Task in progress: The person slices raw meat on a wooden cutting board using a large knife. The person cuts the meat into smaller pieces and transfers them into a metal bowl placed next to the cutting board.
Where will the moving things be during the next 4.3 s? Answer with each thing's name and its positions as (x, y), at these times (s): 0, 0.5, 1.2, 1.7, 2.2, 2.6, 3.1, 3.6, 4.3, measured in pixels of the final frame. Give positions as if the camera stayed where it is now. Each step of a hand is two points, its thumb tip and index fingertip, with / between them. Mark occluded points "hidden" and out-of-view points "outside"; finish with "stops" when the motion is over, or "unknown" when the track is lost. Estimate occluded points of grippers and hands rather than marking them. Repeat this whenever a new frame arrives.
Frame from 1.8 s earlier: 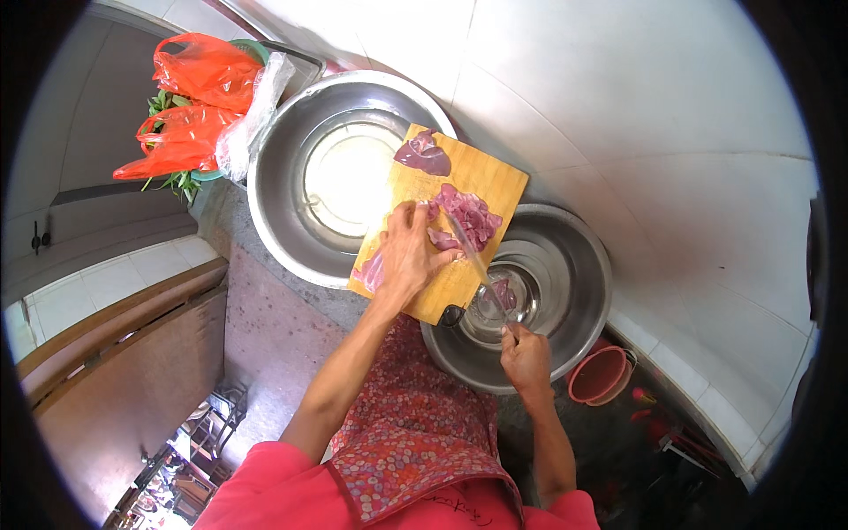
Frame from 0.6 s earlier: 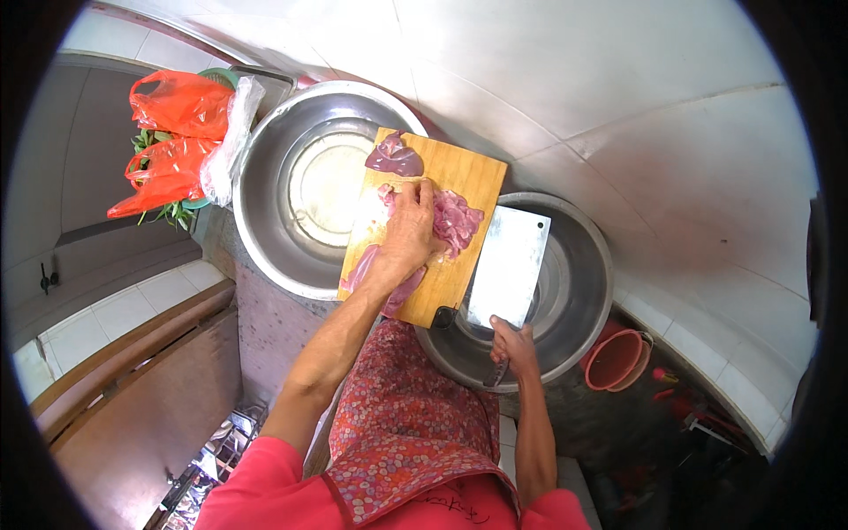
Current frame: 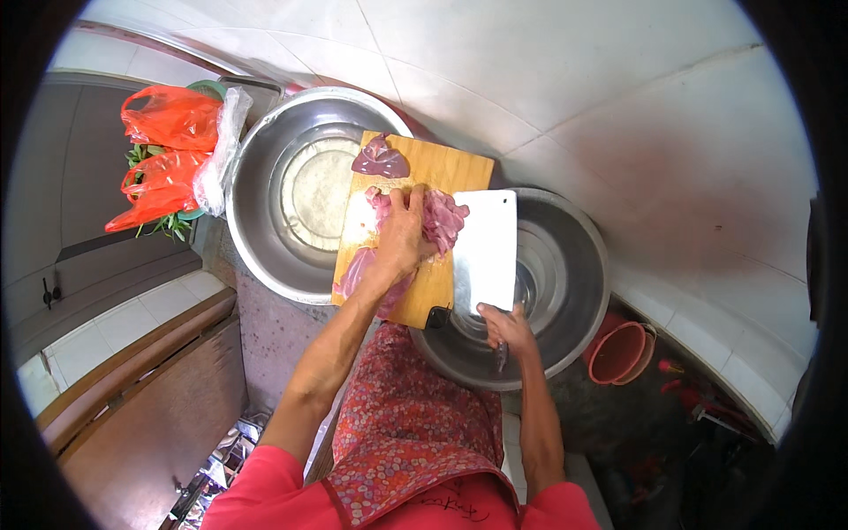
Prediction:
steel cleaver: (485, 254) (484, 286) (504, 327) (528, 312) (522, 316) (532, 326) (521, 314) (487, 295) (429, 249)
pile of sliced meat: (441, 220) (468, 254) (492, 296) (508, 278) (500, 279) (505, 276) (496, 280) stops
large slab of pink meat: (367, 278) (367, 278) (367, 278) (367, 278) (367, 278) (367, 278) (384, 273) (354, 276) (386, 264)
left hand: (432, 250)/(423, 187) (463, 231)/(450, 226) (483, 315)/(473, 279) (490, 304)/(488, 273) (441, 294)/(446, 285) (504, 280)/(507, 272) (395, 305)/(380, 258) (329, 287)/(355, 260) (384, 284)/(372, 246)
right hand: (477, 306)/(494, 320) (478, 337)/(490, 353) (502, 366)/(506, 381) (526, 358)/(524, 368) (523, 366)/(523, 374) (528, 375)/(529, 384) (520, 365)/(522, 372) (494, 354)/(495, 359) (464, 304)/(469, 315)

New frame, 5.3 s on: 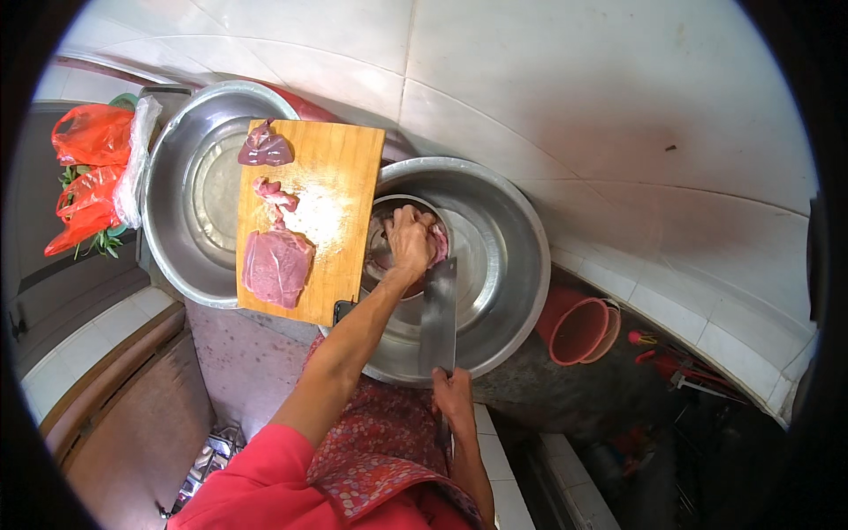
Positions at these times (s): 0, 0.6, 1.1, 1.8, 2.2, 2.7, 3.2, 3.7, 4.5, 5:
steel cleaver: (439, 315) (445, 307) (443, 302) (458, 275) (443, 269) (366, 283) (383, 259) (366, 273) (337, 282) (325, 283)
large slab of pink meat: (277, 266) (277, 266) (277, 266) (277, 266) (277, 266) (307, 268) (311, 252) (308, 260) (304, 257) (306, 252)
small steel bowl: (405, 242) (405, 242) (416, 233) (419, 245) (365, 258) stops
left hand: (427, 235)/(432, 222) (438, 228)/(436, 220) (393, 256)/(392, 247) (402, 282)/(399, 258) (343, 306)/(339, 291) (305, 281)/(287, 245) (303, 250)/(287, 252) (294, 252)/(285, 246) (272, 257)/(266, 252) (286, 252)/(274, 236)
right hand: (435, 369)/(433, 383) (444, 365)/(447, 373) (444, 359)/(445, 368) (468, 334)/(469, 341) (451, 338)/(457, 349) (397, 345)/(407, 353) (404, 336)/(410, 343) (391, 345)/(398, 353) (367, 356)/(373, 347) (354, 358)/(361, 354)

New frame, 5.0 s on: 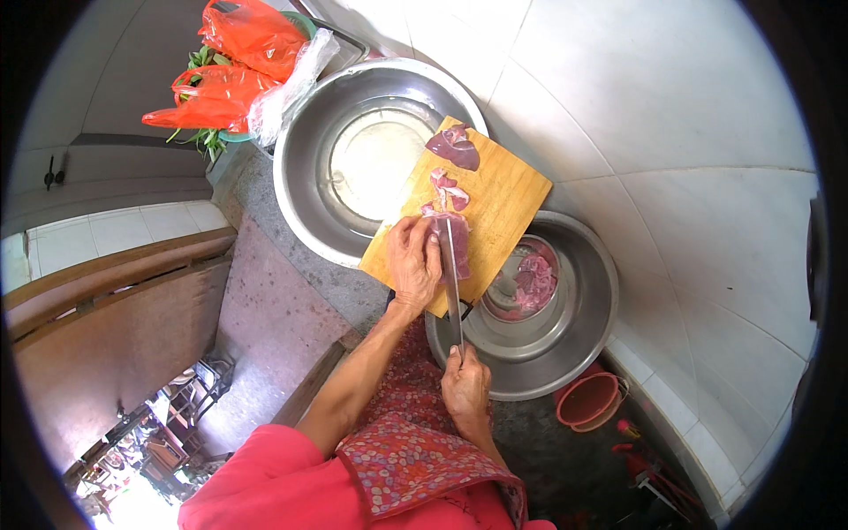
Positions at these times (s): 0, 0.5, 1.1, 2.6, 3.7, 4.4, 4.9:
steel cleaver: (452, 278) (433, 265) (423, 245) (456, 304) (501, 240) (489, 231) (481, 262)
large slab of pink meat: (447, 246) (444, 246) (442, 248) (445, 238) (449, 222) (450, 233) (446, 245)
left hand: (430, 239)/(427, 221) (429, 246)/(426, 227) (422, 242)/(416, 221) (426, 255)/(410, 227) (467, 241)/(436, 220) (444, 259)/(450, 218) (460, 251)/(460, 227)
right hand: (455, 349)/(456, 347) (436, 347)/(450, 333) (434, 320)/(443, 315) (474, 379)/(476, 381) (512, 307)/(511, 314) (504, 290)/(502, 299) (513, 326)/(516, 321)

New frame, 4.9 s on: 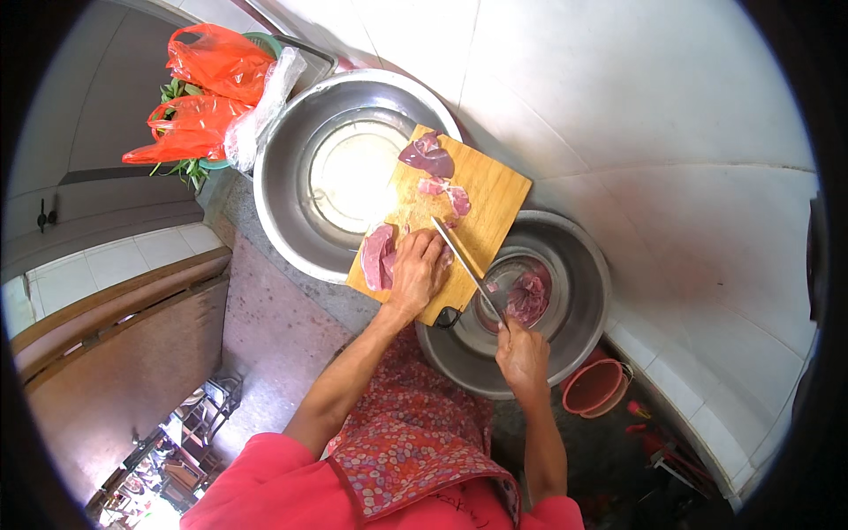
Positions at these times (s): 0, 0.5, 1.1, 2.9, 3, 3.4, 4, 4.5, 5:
steel cleaver: (466, 268) (437, 238) (462, 272) (437, 248) (442, 254) (447, 252) (453, 270) (432, 245) (449, 256)
left hand: (445, 258)/(443, 235) (442, 263)/(444, 241) (438, 259)/(438, 239) (432, 254)/(435, 239) (431, 254)/(434, 239) (426, 248)/(424, 238) (436, 265)/(437, 246) stops
right hand: (504, 329)/(507, 324) (471, 305)/(477, 297) (503, 331)/(508, 335) (487, 315)/(489, 312) (491, 321)/(492, 319) (488, 304)/(491, 306) (487, 336)/(491, 332) (470, 314)/(472, 309) (497, 311)/(502, 314)

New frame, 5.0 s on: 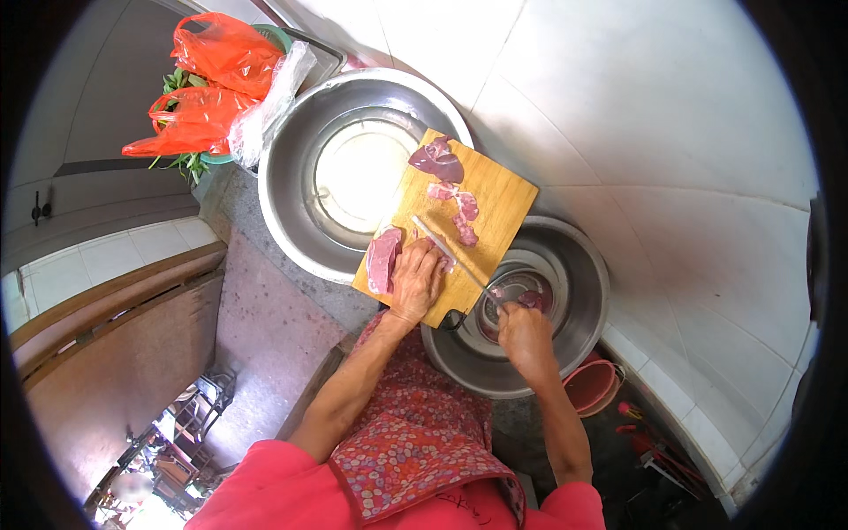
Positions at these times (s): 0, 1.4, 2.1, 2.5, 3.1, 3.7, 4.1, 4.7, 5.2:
steel cleaver: (456, 258) (462, 274) (470, 266) (440, 257) (459, 287) (450, 274) (451, 271) (439, 255) (475, 255)
right hand: (501, 314)/(506, 317) (504, 326)/(506, 327) (509, 328)/(514, 329) (488, 326)/(493, 324) (490, 348)/(491, 347) (491, 331)/(496, 326) (508, 323)/(510, 323) (485, 314)/(488, 310) (506, 324)/(510, 328)

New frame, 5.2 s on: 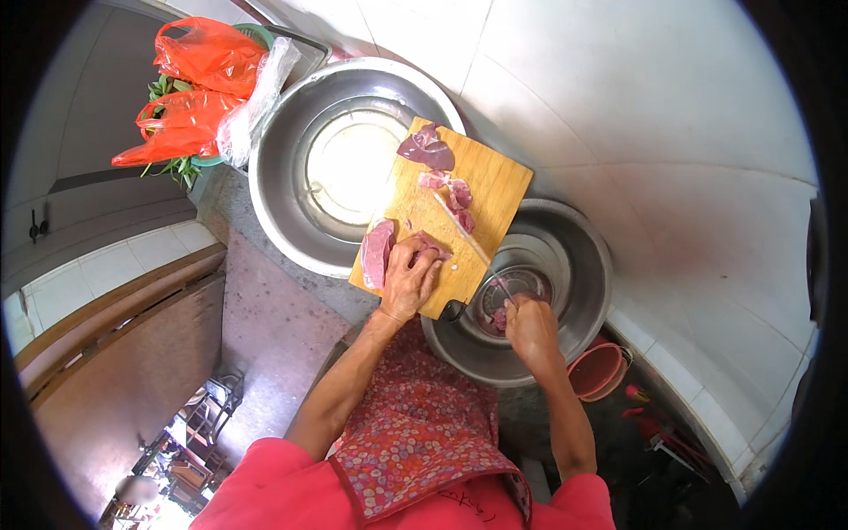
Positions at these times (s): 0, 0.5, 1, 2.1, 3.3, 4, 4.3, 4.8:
steel cleaver: (470, 242) (435, 256) (438, 241) (437, 252) (474, 226) (463, 271) (451, 291) (437, 268)
right hand: (507, 311)/(511, 315) (481, 325)/(484, 325) (471, 309)/(474, 309) (466, 320)/(470, 321) (500, 302)/(504, 301) (488, 330)/(490, 331) (483, 356)/(488, 359) (472, 341)/(476, 339)

